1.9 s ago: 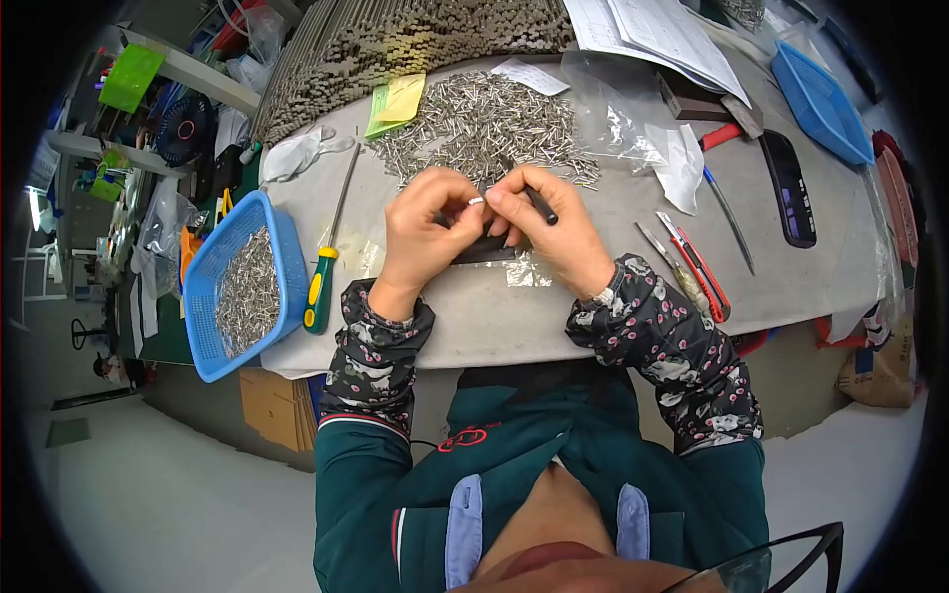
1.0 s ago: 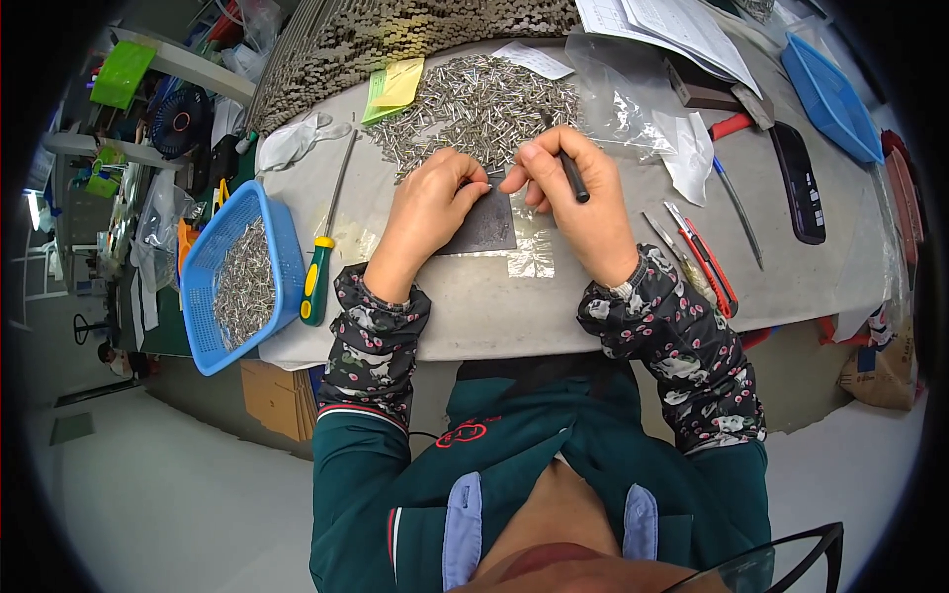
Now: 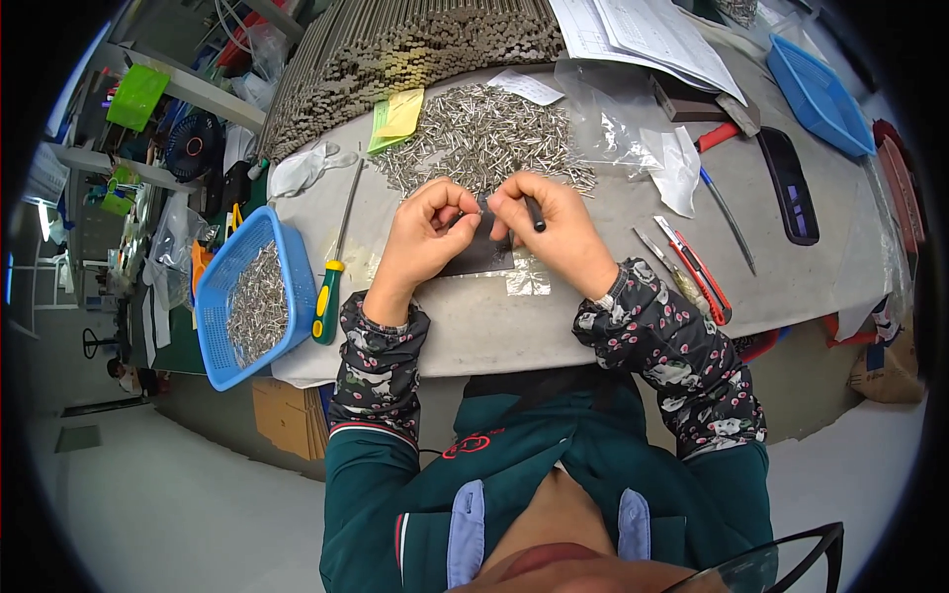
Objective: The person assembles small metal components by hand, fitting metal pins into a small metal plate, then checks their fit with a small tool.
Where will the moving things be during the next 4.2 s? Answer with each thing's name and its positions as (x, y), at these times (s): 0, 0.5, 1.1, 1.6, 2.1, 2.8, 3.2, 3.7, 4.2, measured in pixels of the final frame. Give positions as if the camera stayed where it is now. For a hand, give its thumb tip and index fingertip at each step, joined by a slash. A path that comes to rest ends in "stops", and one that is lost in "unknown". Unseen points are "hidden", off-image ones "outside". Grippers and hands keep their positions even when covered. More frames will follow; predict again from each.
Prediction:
black twist drill bit: (529, 202) (547, 225) (540, 223) (508, 217) (494, 208) (535, 215) (532, 215) (519, 212) (510, 205)
small silver metal pin: (483, 212) (503, 231) (498, 228) (465, 218) (456, 209) (489, 221) (488, 224) (481, 221) (460, 216)
left hand: (474, 222)/(470, 215) (497, 235)/(493, 228) (490, 231)/(487, 223) (463, 224)/(460, 211) (453, 219)/(453, 208) (486, 223)/(480, 217) (487, 225)/(482, 221) (480, 224)/(474, 219) (457, 220)/(447, 215)
right hand: (494, 200)/(498, 210) (513, 230)/(513, 244) (507, 225)/(507, 240) (476, 222)/(480, 237) (459, 212)/(462, 223) (501, 220)/(491, 224) (498, 223)/(490, 224) (487, 221)/(480, 223) (474, 211)/(469, 213)

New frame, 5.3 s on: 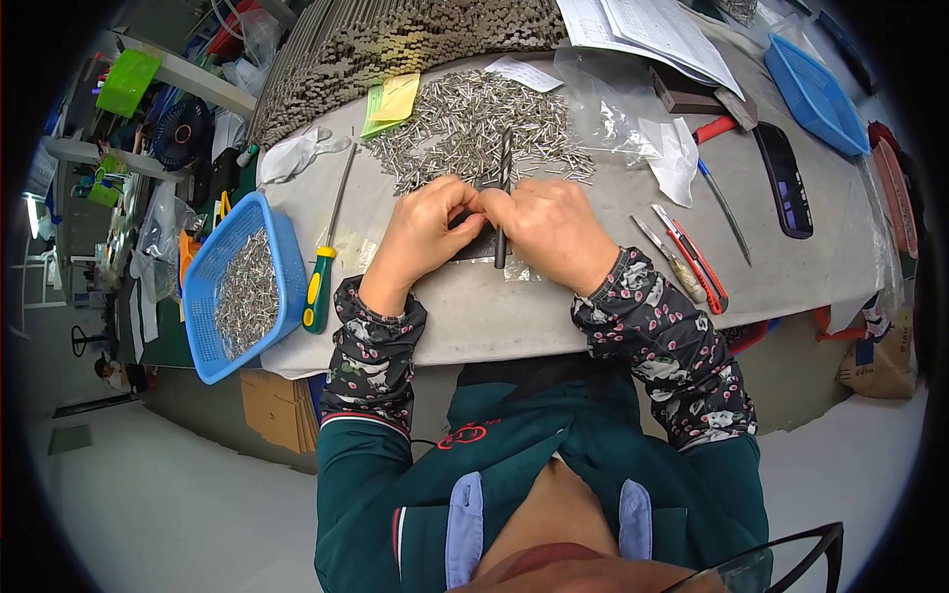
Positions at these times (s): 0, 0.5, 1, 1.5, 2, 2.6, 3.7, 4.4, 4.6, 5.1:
black twist drill bit: (504, 199) (505, 194) (495, 204) (496, 193) (497, 202) (492, 193) (556, 166) (572, 174) (573, 183) (498, 212)
small silver metal pin: hidden hidden hidden hidden hidden (457, 205) (522, 228) (530, 232) (479, 212) (435, 225)
left hand: (477, 216)/(468, 206) (472, 216)/(462, 206) (471, 221)/(463, 211) (466, 211)/(456, 204) (471, 220)/(464, 210) (432, 190)/(436, 194) (510, 241)/(509, 230) (520, 232)/(517, 223) (466, 214)/(464, 208) (428, 219)/(415, 218)
right hand: (499, 215)/(495, 207) (495, 207)/(493, 198) (494, 220)/(495, 213) (491, 211)/(490, 204) (497, 220)/(495, 211) (495, 206)/(480, 203) (520, 160)/(528, 168) (533, 175)/(547, 176) (542, 176)/(536, 178) (480, 199)/(471, 211)

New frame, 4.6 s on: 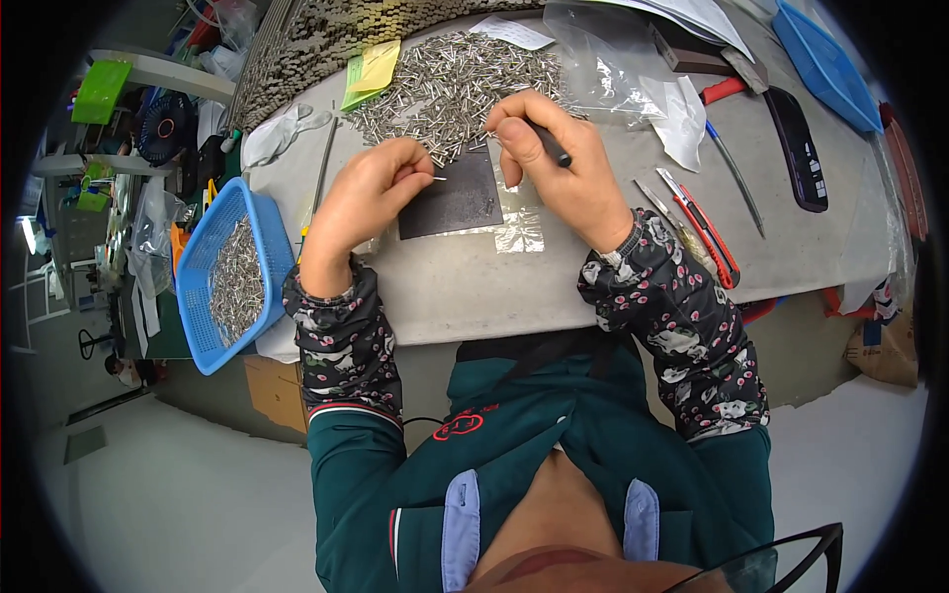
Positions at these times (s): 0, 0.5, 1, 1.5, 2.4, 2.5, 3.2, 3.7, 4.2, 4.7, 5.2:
black twist drill bit: (537, 133) (455, 176) (462, 164) (451, 161) (442, 166) (443, 166) (440, 168) (474, 132) (428, 152) (394, 161) (386, 157)
small silver metal pin: (439, 178) (396, 196) (392, 190) (403, 179) (398, 180) (399, 180) (397, 180) hidden hidden hidden hidden
left hand: (424, 181)/(421, 175) (388, 191)/(374, 191) (388, 193)/(378, 193) (391, 181)/(389, 177) (388, 183)/(386, 179) (388, 182)/(386, 179) (389, 182)/(385, 181) (407, 181)/(403, 179) (374, 206)/(372, 199) (349, 195)/(348, 194) (284, 176)/(290, 178)
right hand: (493, 127)/(491, 131) (432, 162)/(427, 177) (443, 147)/(445, 156) (443, 160)/(443, 163) (434, 165)/(434, 168) (434, 165)/(434, 168) (432, 168)/(432, 170) (459, 131)/(458, 132) (408, 148)/(410, 146) (383, 156)/(384, 152) (378, 156)/(379, 150)

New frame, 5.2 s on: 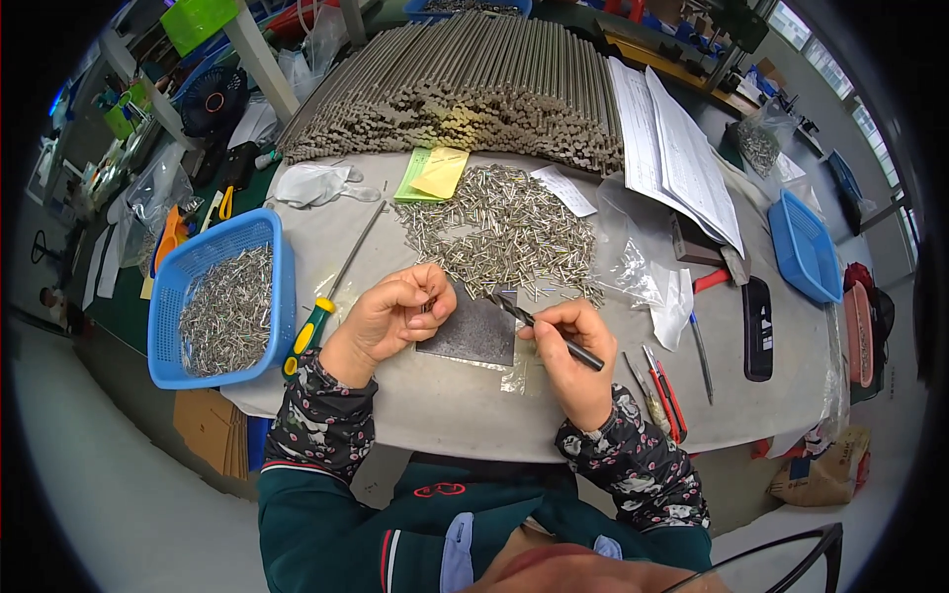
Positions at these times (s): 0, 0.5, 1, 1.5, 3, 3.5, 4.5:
black twist drill bit: (544, 331) (542, 329) (541, 333) (544, 345) (548, 356) (535, 345) (540, 348)
left hand: (427, 289)/(431, 294) (430, 268)/(444, 266) (421, 287)/(438, 263) (407, 268)/(410, 260) (454, 276)/(449, 272) (444, 289)/(440, 269) (447, 296)/(444, 287)
right hand: (538, 327)/(538, 321) (534, 325)/(535, 318) (534, 328)/(534, 324) (537, 340)/(537, 336) (541, 349)/(540, 350) (530, 340)/(529, 338) (535, 342)/(534, 342)

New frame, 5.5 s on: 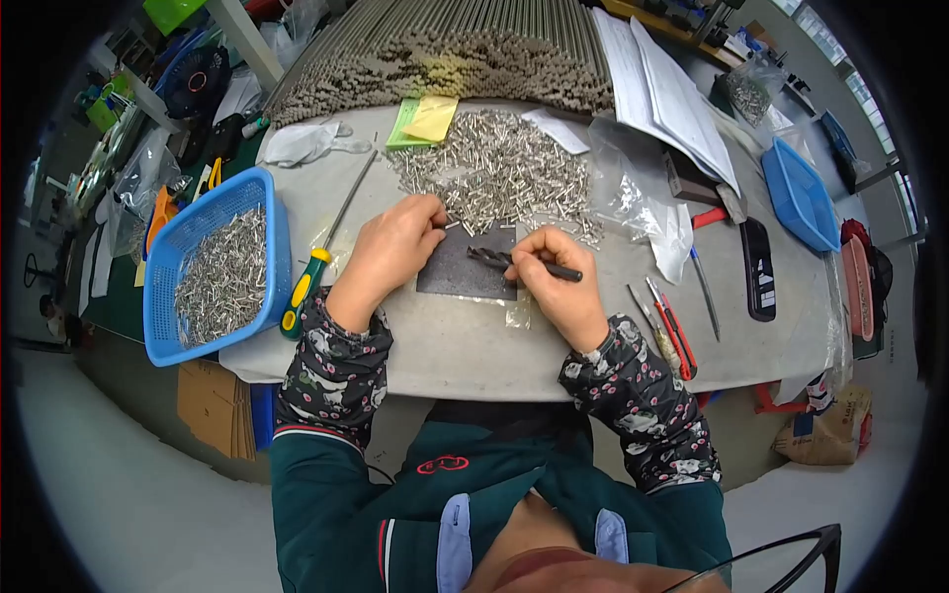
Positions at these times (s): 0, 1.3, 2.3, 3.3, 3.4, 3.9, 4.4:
black twist drill bit: (523, 264) (532, 253) (554, 236) (593, 247) (594, 246) (598, 251) (565, 249)
small silver metal pin: (451, 225) (449, 241) (517, 257) (543, 258) (547, 264) (547, 279) (520, 289)
left hand: (435, 233)/(432, 223) (438, 245)/(434, 242) (509, 251)/(510, 253) (541, 268)/(541, 260) (543, 272)/(546, 264) (542, 289)/(547, 278) (513, 297)/(521, 286)
right hand: (520, 260)/(517, 263) (517, 249)/(515, 244) (514, 265)/(523, 238) (556, 262)/(566, 257) (558, 267)/(567, 260) (564, 284)/(572, 277) (528, 290)/(538, 279)

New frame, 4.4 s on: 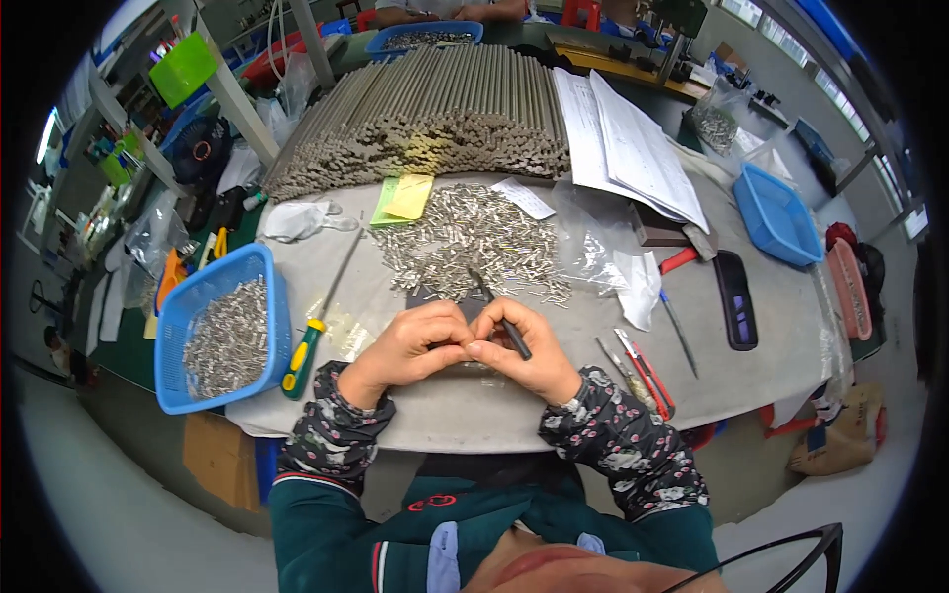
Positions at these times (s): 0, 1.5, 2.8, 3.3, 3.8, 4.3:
black twist drill bit: (500, 314) (477, 315) (475, 325) stops
small silver metal pin: (467, 348) (450, 357) (450, 368) stops
left hand: (464, 355)/(468, 346) (444, 365)/(447, 353) (446, 376)/(447, 367) stops
right hand: (472, 348)/(481, 339) (450, 353)/(461, 338) (449, 366)/(461, 349) stops

